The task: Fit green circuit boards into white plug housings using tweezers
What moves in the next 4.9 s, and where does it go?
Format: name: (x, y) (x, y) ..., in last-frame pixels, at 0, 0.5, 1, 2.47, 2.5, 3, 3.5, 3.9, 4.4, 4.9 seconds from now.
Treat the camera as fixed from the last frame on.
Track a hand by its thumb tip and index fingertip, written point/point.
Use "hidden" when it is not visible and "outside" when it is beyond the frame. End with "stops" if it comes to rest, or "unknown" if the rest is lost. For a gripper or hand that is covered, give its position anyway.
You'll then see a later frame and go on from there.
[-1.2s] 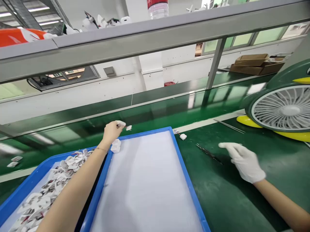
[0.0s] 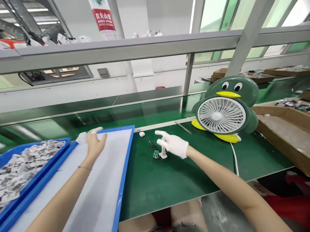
white plug housing: (80, 140) (80, 140) (80, 140) (80, 140) (80, 140) (80, 138) (105, 138) (142, 155) (141, 160) (143, 165)
green circuit board with plug cap: (158, 154) (159, 155) (160, 156) (159, 160) (160, 160) (173, 148) (166, 147) (153, 145) (150, 154) (149, 161)
left hand: (107, 136)/(102, 130) (149, 160)/(152, 160) (155, 166)/(154, 166) unknown
right hand: (157, 143)/(155, 136) (159, 141)/(140, 146) (151, 183)/(135, 176) (156, 156)/(154, 150) (158, 154)/(155, 147) (171, 146)/(170, 137) (166, 143)/(164, 132) (153, 143)/(153, 138) (154, 158)/(151, 145) (153, 166)/(143, 153)

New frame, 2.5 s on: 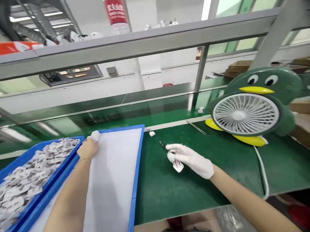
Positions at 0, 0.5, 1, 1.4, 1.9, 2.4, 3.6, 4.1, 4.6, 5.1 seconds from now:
white plug housing: (94, 137) (93, 136) (118, 137) (156, 157) (154, 161) (156, 167) (158, 168) stops
green circuit board with plug cap: (176, 162) (191, 151) (182, 149) (168, 146) (164, 155) (163, 164) (164, 164) stops
left hand: (99, 139)/(92, 141) (99, 135)/(93, 140) (131, 141)/(127, 136) (160, 162)/(157, 146) (158, 165)/(156, 153) (162, 169)/(160, 160) (164, 170)/(162, 162) (161, 169)/(159, 158) (160, 169)/(160, 158) (161, 172)/(160, 160)
right hand: (173, 156)/(169, 148) (190, 149)/(186, 138) (183, 145)/(179, 132) (168, 144)/(167, 138) (168, 160)/(164, 145) (167, 169)/(157, 155) (168, 166)/(159, 156) (169, 165)/(161, 156) (168, 165)/(160, 160) (168, 167)/(160, 157)

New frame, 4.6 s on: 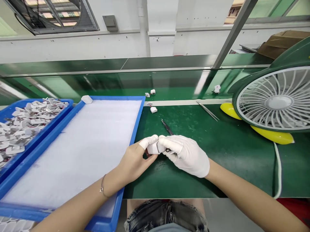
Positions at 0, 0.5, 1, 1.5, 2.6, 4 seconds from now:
black tweezers: (167, 128) (167, 128) (167, 128) (167, 128) (167, 128) (165, 148)
white plug housing: (153, 148) (154, 150) (149, 149) (158, 158) (124, 132) (144, 139)
green circuit board with plug cap: (162, 148) (163, 149) (165, 139) (161, 142) (117, 119) (153, 145)
left hand: (155, 150)/(157, 139) (156, 154)/(157, 141) (156, 154)/(153, 142) (162, 158)/(154, 156) (124, 124)/(127, 128) (144, 143)/(145, 130)
right hand: (167, 148)/(158, 142) (167, 150)/(159, 139) (160, 164)/(166, 129) (160, 160)/(162, 151) (169, 147)/(166, 140) (172, 148)/(164, 141)

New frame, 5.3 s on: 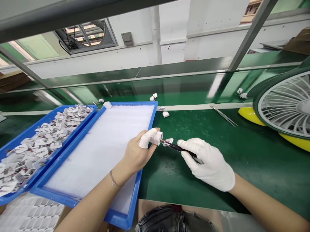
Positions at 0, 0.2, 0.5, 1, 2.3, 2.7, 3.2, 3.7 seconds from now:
green circuit board with plug cap: (167, 142) (168, 141) (168, 141) (168, 140) (167, 134) (168, 136) stops

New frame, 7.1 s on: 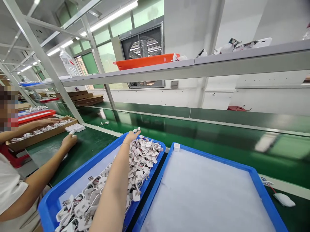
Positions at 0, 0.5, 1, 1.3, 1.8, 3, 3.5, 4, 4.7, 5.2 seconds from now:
white plug housing: (135, 131) (152, 131) (152, 131) (152, 131) (152, 131) (152, 131) hidden hidden hidden hidden
white plug housing: (177, 147) (177, 147) (185, 139) (229, 153) outside outside outside outside outside outside
left hand: (139, 132)/(136, 133) (170, 141)/(170, 137) (192, 144)/(190, 142) (251, 167)/(236, 152) unknown

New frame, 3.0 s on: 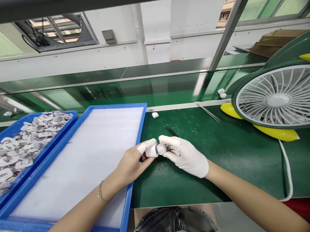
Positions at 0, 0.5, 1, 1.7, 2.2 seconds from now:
white plug housing: (152, 151) (156, 155) (151, 151) (147, 143) (138, 142)
green circuit board with plug cap: (162, 149) (165, 151) (150, 137) (140, 135) (131, 133)
left hand: (153, 155)/(155, 142) (160, 159)/(161, 149) (154, 150)/(148, 148) (146, 137)/(149, 141) (136, 134)/(139, 139)
right hand: (165, 152)/(159, 138) (165, 153)/(153, 144) (162, 162)/(164, 137) (158, 158)/(161, 131) (158, 164)/(149, 154)

